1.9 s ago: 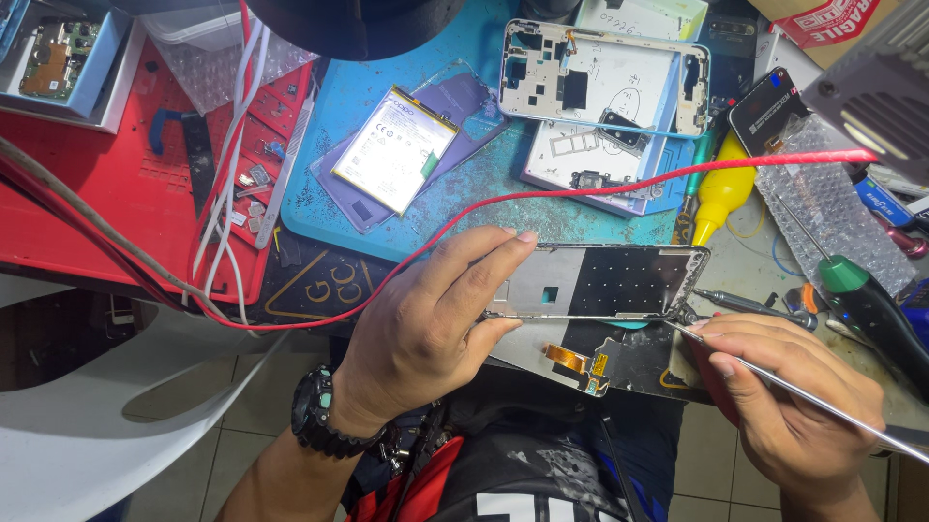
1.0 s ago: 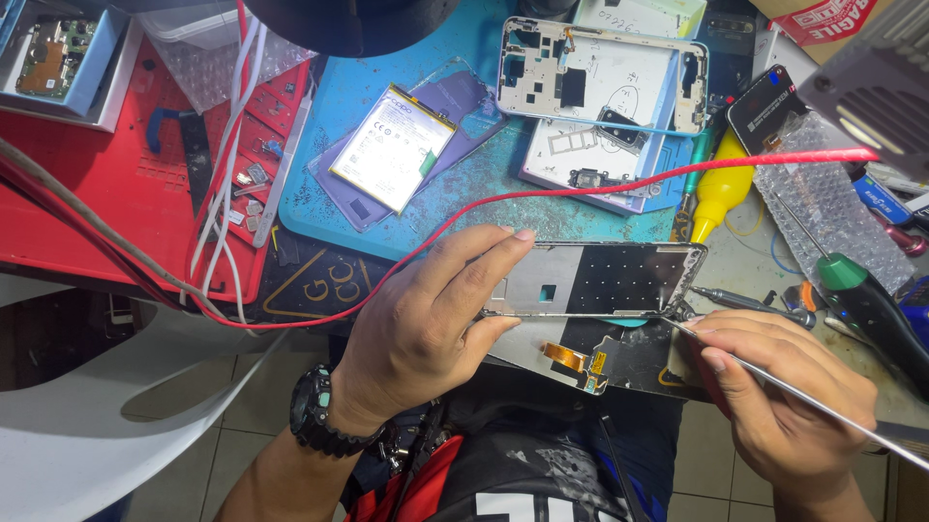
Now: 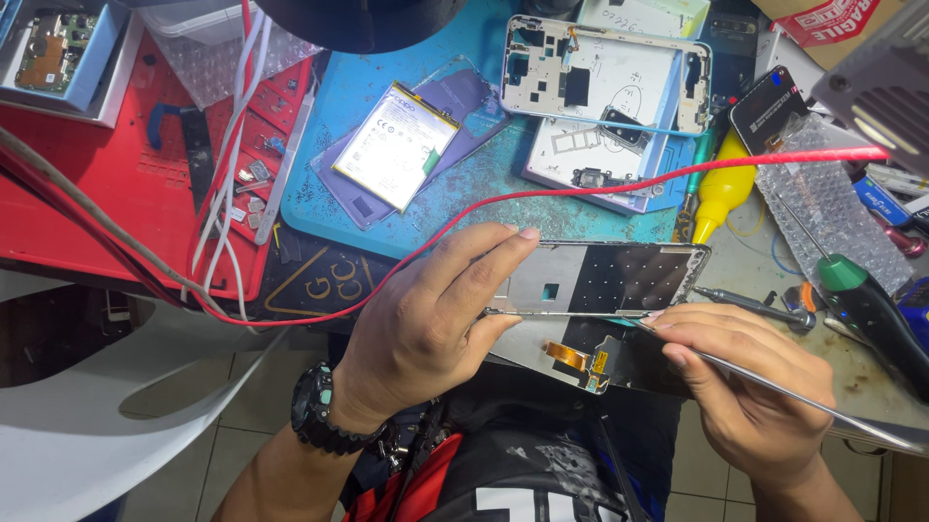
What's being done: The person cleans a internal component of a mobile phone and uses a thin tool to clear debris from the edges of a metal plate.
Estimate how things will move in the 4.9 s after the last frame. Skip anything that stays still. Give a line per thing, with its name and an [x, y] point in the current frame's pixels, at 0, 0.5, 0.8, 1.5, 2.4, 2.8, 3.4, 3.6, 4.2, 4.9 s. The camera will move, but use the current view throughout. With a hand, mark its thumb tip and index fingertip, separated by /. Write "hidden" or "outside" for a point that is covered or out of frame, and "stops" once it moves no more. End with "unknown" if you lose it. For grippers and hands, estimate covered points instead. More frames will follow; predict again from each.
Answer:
thin metal scraping tool: [769, 384] [781, 373] [785, 352] [784, 375] [732, 375] [724, 372] [755, 373] [778, 369] [696, 361] [689, 361]
right hand: [667, 338]/[669, 322] [686, 332]/[683, 320] [713, 327]/[709, 320] [696, 339]/[697, 325] [630, 339]/[628, 322] [623, 341]/[620, 324] [655, 334]/[652, 326] [684, 331]/[677, 321] [601, 330]/[599, 318] [598, 330]/[595, 318]

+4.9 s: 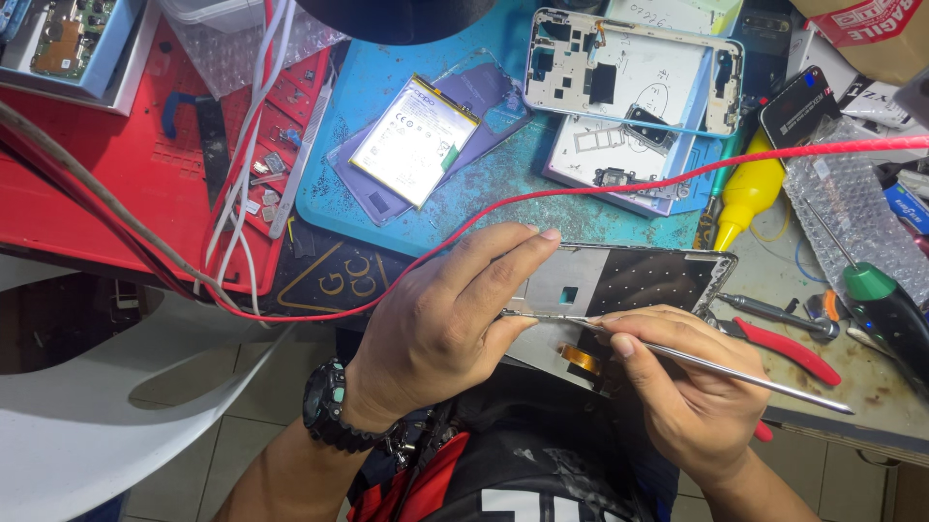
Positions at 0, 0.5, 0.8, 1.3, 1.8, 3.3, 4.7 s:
phone frame with silver and black metal plate: [607, 283] [607, 283] [608, 284] [602, 291] [593, 297] [600, 312] [634, 286]
thin metal scraping tool: [713, 367] [762, 381] [817, 385] [835, 396] [831, 398] [823, 375] [805, 283]
left hand: [529, 326]/[552, 233] [527, 326]/[549, 233] [525, 326]/[550, 239] [540, 345]/[551, 237] [537, 354]/[551, 245] [553, 384]/[548, 276] [556, 337]/[576, 299]
right hand: [617, 332]/[614, 320] [661, 333]/[662, 325] [726, 334]/[725, 326] [748, 335]/[748, 321] [731, 334]/[731, 321] [769, 326]/[771, 320] outside

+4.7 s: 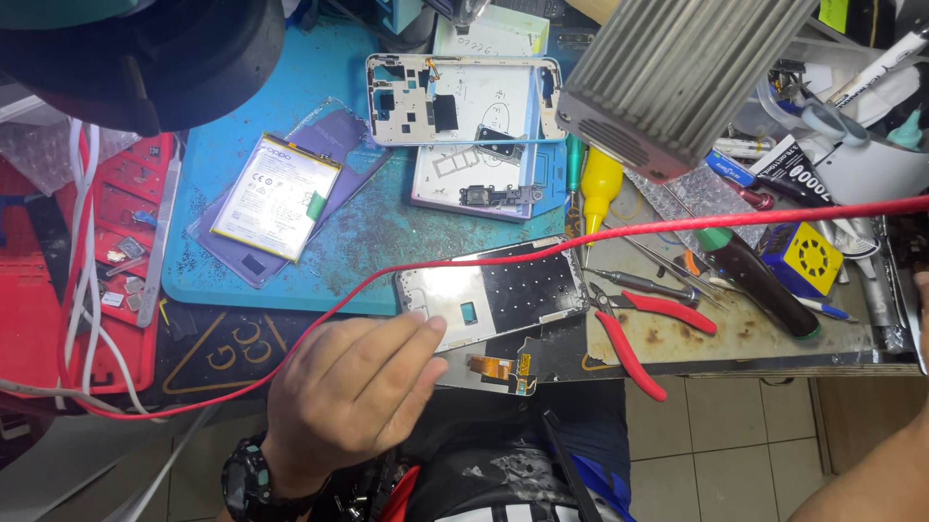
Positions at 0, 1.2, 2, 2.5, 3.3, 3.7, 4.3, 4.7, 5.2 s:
phone frame with silver and black metal plate: [491, 294] [476, 299] [463, 297] [462, 304] [458, 305] [448, 308] [449, 314] [453, 336] [445, 337]
white and blue toothbrush: [807, 303] [856, 262] [675, 319] [600, 321] [582, 311] [545, 326] [488, 333] [506, 268] [494, 287]
left hand: [435, 361]/[435, 323] [424, 360]/[420, 331] [423, 367]/[394, 262] [410, 366]/[394, 277] [412, 366]/[390, 279] [408, 372]/[378, 276] [409, 370]/[323, 259] [423, 391]/[332, 256] [422, 395]/[323, 257]
right hand: [901, 278]/[906, 278] [871, 293]/[871, 297] [676, 315]/[686, 298] [639, 324]/[642, 314] [598, 329]/[604, 315] [572, 327]/[577, 315] [527, 323]/[534, 307] [530, 285]/[527, 261] [533, 264]/[537, 245]

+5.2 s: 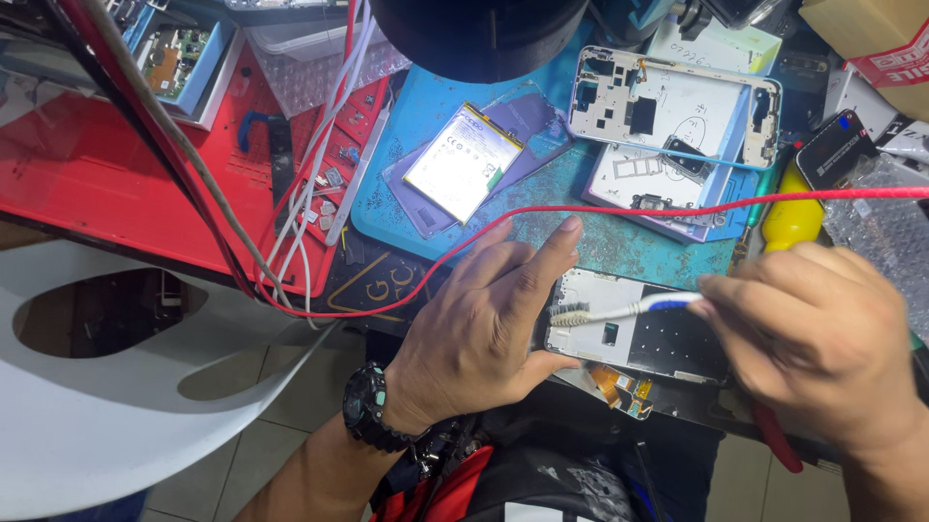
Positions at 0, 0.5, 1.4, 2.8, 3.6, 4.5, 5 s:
white and blue toothbrush: [653, 303] [663, 301] [672, 273] [672, 275] [728, 323] [723, 325] [667, 300]
left hand: [579, 376]/[567, 223] [577, 359]/[567, 322] [553, 359]/[566, 339] [545, 352]/[565, 337] [572, 359]/[574, 345] [580, 360]/[579, 346] [579, 357]/[580, 344]
right hand: [719, 290]/[734, 273] [708, 302]/[721, 284] [731, 264]/[746, 254] [750, 283]/[760, 277] [788, 347]/[796, 344] [769, 337]/[781, 337] [725, 326]/[742, 324]

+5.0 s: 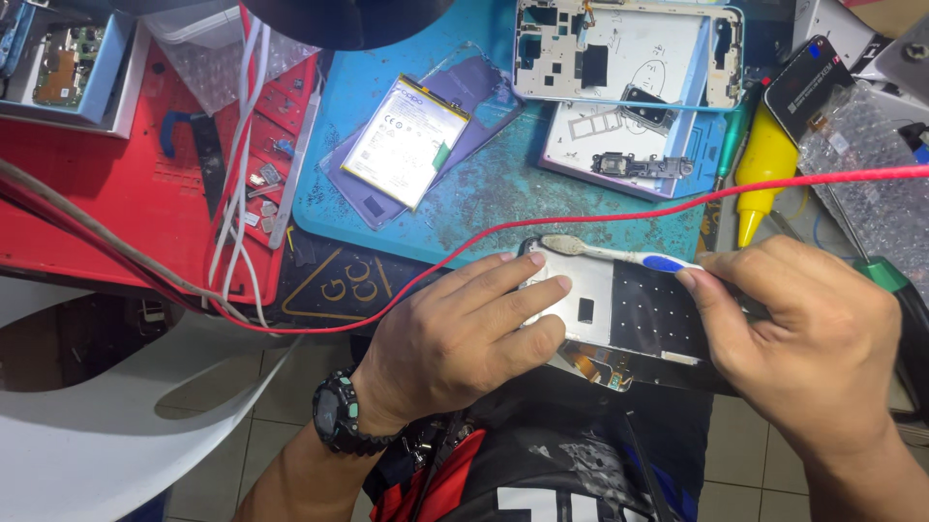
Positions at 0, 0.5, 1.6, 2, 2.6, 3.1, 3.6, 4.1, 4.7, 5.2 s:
white and blue toothbrush: [646, 260] [721, 280] [706, 280] [665, 256] [650, 252] [669, 243] [818, 298] [737, 291] [724, 289] [815, 303]
right hand: [709, 283]/[728, 279] [776, 301]/[783, 294] [762, 303]/[776, 296] [713, 272]/[729, 275] [686, 261]/[702, 259] [713, 271]/[728, 272] [876, 317]/[868, 317] [806, 306]/[816, 307] [787, 319]/[796, 315] [882, 343]/[886, 340]

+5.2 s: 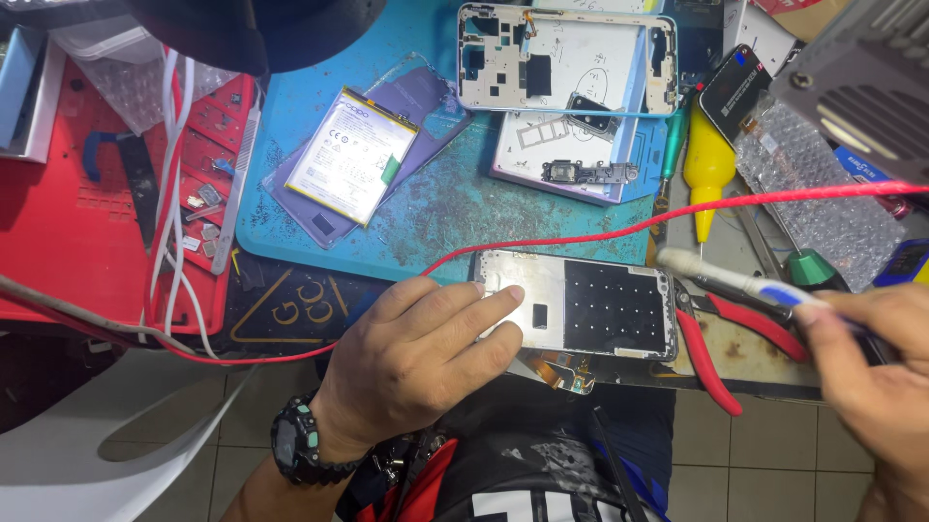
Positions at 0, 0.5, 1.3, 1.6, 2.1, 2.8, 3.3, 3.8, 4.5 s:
phone frame with silver and black metal plate: [575, 304] [569, 307] [553, 319] stops
white and blue toothbrush: [765, 291] [764, 303] [684, 293] [714, 305] [713, 291] [776, 365] [725, 297] [754, 297] [733, 332]
left hand: [499, 344]/[503, 332] [497, 347]/[527, 311] [525, 383]/[515, 269] [526, 386]/[514, 270] [527, 388]/[509, 271] stops
right hand: [826, 327]/[829, 323] [819, 331]/[821, 325] [736, 337]/[722, 294] [759, 354]/[743, 302] [758, 334]/[736, 283] [840, 408]/[808, 366] [778, 342]/[760, 305] [819, 360]/[794, 324] [801, 366]/[775, 335]

